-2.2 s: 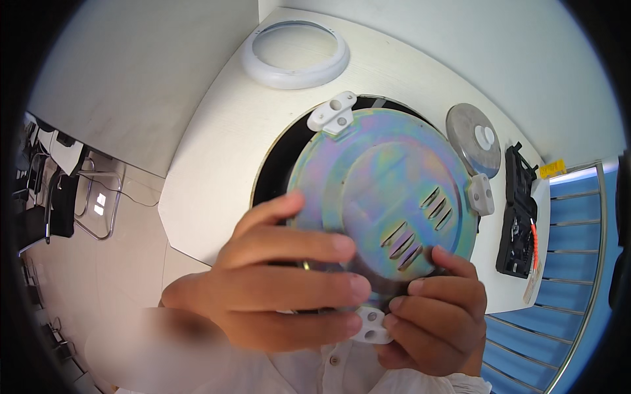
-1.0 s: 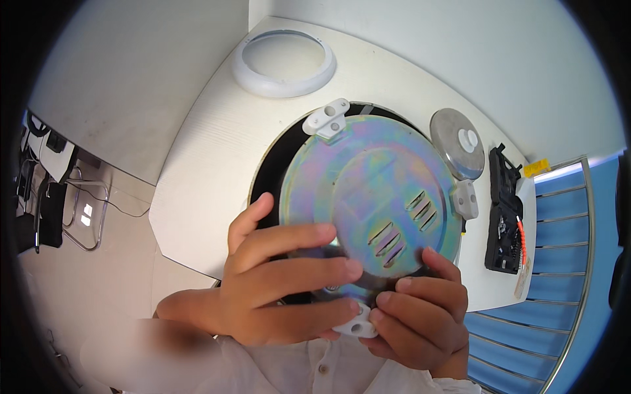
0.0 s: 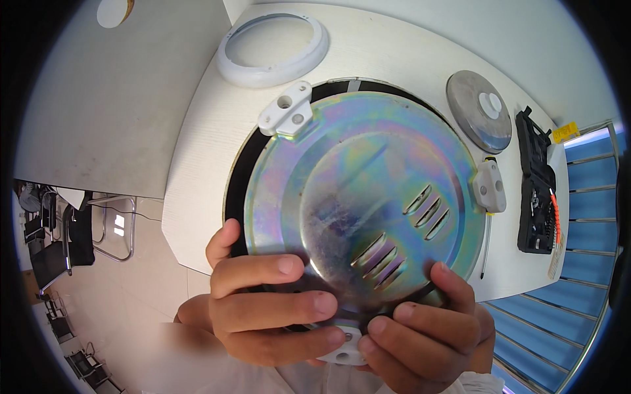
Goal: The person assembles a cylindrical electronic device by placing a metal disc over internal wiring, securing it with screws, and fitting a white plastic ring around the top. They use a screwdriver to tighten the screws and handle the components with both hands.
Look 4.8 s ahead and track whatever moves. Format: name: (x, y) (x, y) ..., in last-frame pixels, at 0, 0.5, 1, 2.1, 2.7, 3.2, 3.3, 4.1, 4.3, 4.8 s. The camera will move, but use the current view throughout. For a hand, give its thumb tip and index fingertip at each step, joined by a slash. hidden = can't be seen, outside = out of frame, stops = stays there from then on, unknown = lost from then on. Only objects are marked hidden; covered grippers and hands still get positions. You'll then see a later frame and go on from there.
iridescent metal disc with white feet: (365, 205) (367, 203) (370, 207) (387, 213) (423, 178) (445, 149) (445, 151) (335, 220) (348, 215) (386, 220)
left hand: (334, 332)/(333, 334) (330, 347)/(332, 331) (335, 344)/(335, 329) (334, 345)/(313, 329) (322, 356)/(328, 342) (332, 363)/(325, 350) (334, 361)/(326, 349) (284, 344)/(262, 332) (291, 340)/(261, 324) (326, 347)/(296, 314)
right hand: (358, 354)/(368, 344) (362, 358)/(370, 341) (360, 356)/(369, 345) (489, 227)/(509, 161) (473, 228)/(464, 162) (485, 223)/(470, 166) (479, 223)/(473, 164) (520, 166)/(518, 128) (468, 211)/(468, 208) (447, 228)/(452, 224)

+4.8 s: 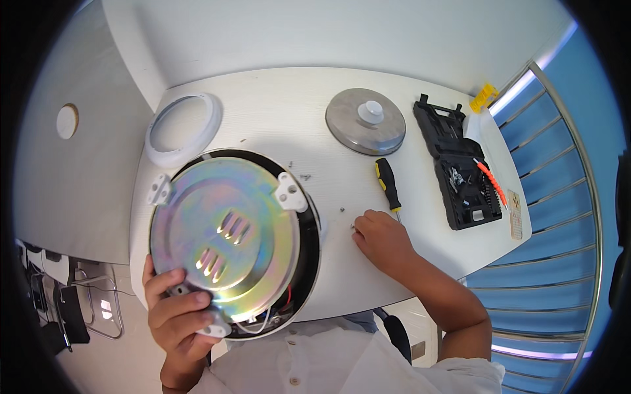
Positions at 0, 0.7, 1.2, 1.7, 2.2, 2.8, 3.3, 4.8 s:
iridescent metal disc with white feet: (225, 238) (220, 241) (211, 237) (211, 236) (214, 236) (217, 241) stops
black and yellow screwdriver: (394, 205) (394, 205) (394, 205) (394, 205) (394, 205) (394, 205) (394, 205) (486, 280)
small metal screw: (353, 228) hidden hidden (203, 329) (202, 328) (220, 355) outside (372, 334)
left hand: (220, 338)/(205, 319) (235, 333)/(226, 315) (226, 328)/(223, 318) (232, 331)/(225, 322) (241, 339)/(224, 318) (242, 343)/(221, 312) outside/(297, 390) (351, 291)/(358, 306)
right hand: (357, 237)/(361, 231) (360, 276)/(362, 273) (256, 350)/(242, 334) (247, 345)/(225, 336) (249, 334)/(228, 328) (264, 355)/(245, 352) (298, 390)/outside (544, 262)/(543, 244)

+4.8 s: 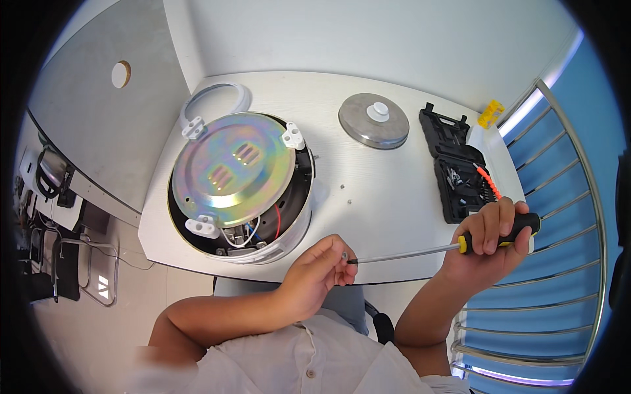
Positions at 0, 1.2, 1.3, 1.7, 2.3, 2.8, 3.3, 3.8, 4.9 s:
black and yellow screwdriver: (468, 242) (470, 268) (467, 274) (477, 274) (519, 259) (404, 99) (420, 64) (420, 88) (165, 123)
small metal screw: (345, 259) (353, 270) (352, 268) (352, 266) (403, 245) (237, 230) (289, 255) (278, 247) (192, 225)
left hand: (337, 241)/(343, 261) (349, 256)/(357, 277) (349, 255)/(356, 275) (338, 241)/(357, 269) (323, 358)/(309, 347) (195, 306)/(180, 288) (225, 260)/(204, 231) (223, 248)/(210, 237) (231, 255)/(216, 236)
right hand: (530, 228)/(525, 206) (538, 275)/(540, 235) (534, 291)/(540, 248) (536, 293)/(543, 257) (570, 278)/(570, 250) outside unknown

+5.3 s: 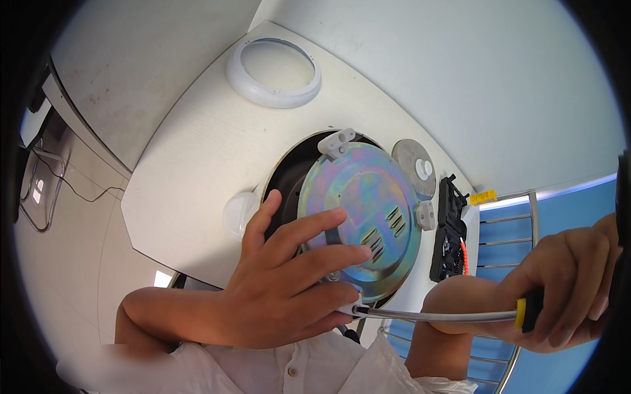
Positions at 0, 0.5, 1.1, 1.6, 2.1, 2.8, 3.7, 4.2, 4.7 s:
black and yellow screwdriver: (524, 314) (522, 326) (518, 344) (513, 348) (523, 344) (527, 320) (474, 307) (454, 262) (454, 261)
small metal screw: (355, 309) (355, 308) (356, 311) (353, 312) (354, 314) (420, 306) (420, 320) (415, 289) (409, 262)

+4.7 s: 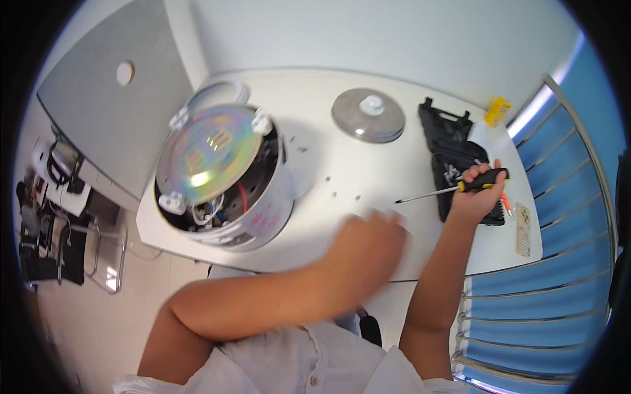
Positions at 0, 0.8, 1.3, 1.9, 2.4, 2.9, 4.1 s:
black and yellow screwdriver: (463, 186) (432, 187) (413, 168) (400, 169) (394, 182) stops
white plastic ring: (216, 102) (216, 102) (216, 102) (216, 102) (214, 96) (177, 46) (161, 87)
left hand: (383, 253)/(384, 246) (157, 310)/(169, 307) (151, 204)/(153, 197) (169, 138)/(169, 123) (206, 130)/(205, 117) (165, 111)/(158, 95) (161, 127)/(151, 115)
right hand: (503, 173)/(496, 160) (437, 163)/(446, 148) (414, 173)/(418, 145) (404, 177)/(402, 145) (437, 204)/(452, 164) (418, 216)/(431, 181) (409, 220)/(419, 194)

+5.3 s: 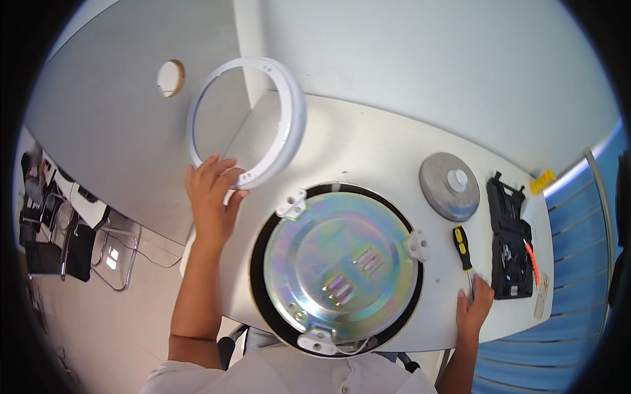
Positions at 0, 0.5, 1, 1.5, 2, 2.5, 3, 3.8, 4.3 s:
white plastic ring: (246, 123) (215, 104) (200, 139) (225, 201) (253, 194) (258, 129) (218, 104) (265, 134) (283, 145)
left hand: (244, 190)/(239, 174) (231, 202)/(220, 186) (228, 260)/(214, 248) (242, 310)/(234, 305) (247, 301)/(237, 289) (220, 246)/(194, 192) (191, 166)/(178, 144) (246, 185)/(245, 170) (272, 193)/(264, 175)
right hand: (464, 295)/(477, 277) (462, 293)/(478, 273) (461, 290)/(477, 272) (460, 287)/(475, 269) (460, 289)/(476, 270) (459, 293)/(476, 273) (457, 298)/(474, 278) (396, 230)/(395, 217) (401, 223)/(404, 221)

